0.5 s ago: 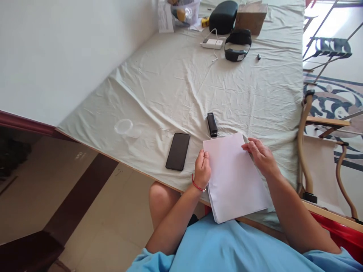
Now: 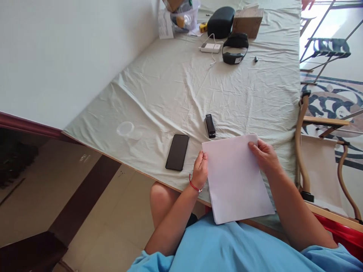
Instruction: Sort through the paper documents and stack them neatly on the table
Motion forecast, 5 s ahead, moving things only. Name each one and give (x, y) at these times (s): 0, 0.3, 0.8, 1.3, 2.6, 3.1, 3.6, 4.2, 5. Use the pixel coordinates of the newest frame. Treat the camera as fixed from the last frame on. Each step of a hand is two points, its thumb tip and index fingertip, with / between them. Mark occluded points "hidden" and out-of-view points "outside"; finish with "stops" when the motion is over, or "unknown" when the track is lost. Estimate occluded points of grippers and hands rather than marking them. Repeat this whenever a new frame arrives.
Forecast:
stack of white paper sheets: (236, 178) (237, 181) (239, 185) (236, 179) (237, 165) (236, 173) (233, 176) stops
left hand: (208, 153)/(209, 153) (211, 152)/(212, 158) (213, 151)/(214, 154) (211, 145)/(214, 151) (215, 144)/(211, 146) (212, 148)/(210, 152) (190, 150)/(181, 143) (184, 151)/(172, 141) (179, 164)/(184, 157)
right hand: (248, 142)/(245, 146) (241, 139)/(240, 131) (218, 146)/(213, 146) (218, 139)/(215, 141) (221, 134)/(208, 130) (239, 130)/(236, 122) (259, 146)/(260, 139) (287, 135)/(281, 133) (287, 124)/(283, 121)

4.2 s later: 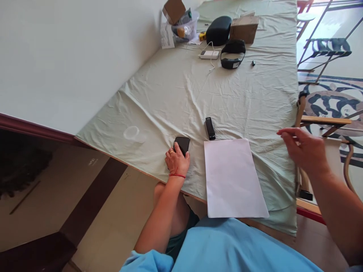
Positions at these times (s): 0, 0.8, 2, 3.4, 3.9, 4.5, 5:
left hand: (185, 153)/(174, 143) (180, 164)/(185, 158) (180, 162)/(182, 158) (173, 160)/(172, 156) (174, 160)/(172, 155) (175, 160)/(171, 155) (172, 162)/(164, 158)
right hand: (282, 134)/(278, 132) (285, 124)/(281, 121) (284, 125)/(284, 123) (281, 126)/(281, 125) stops

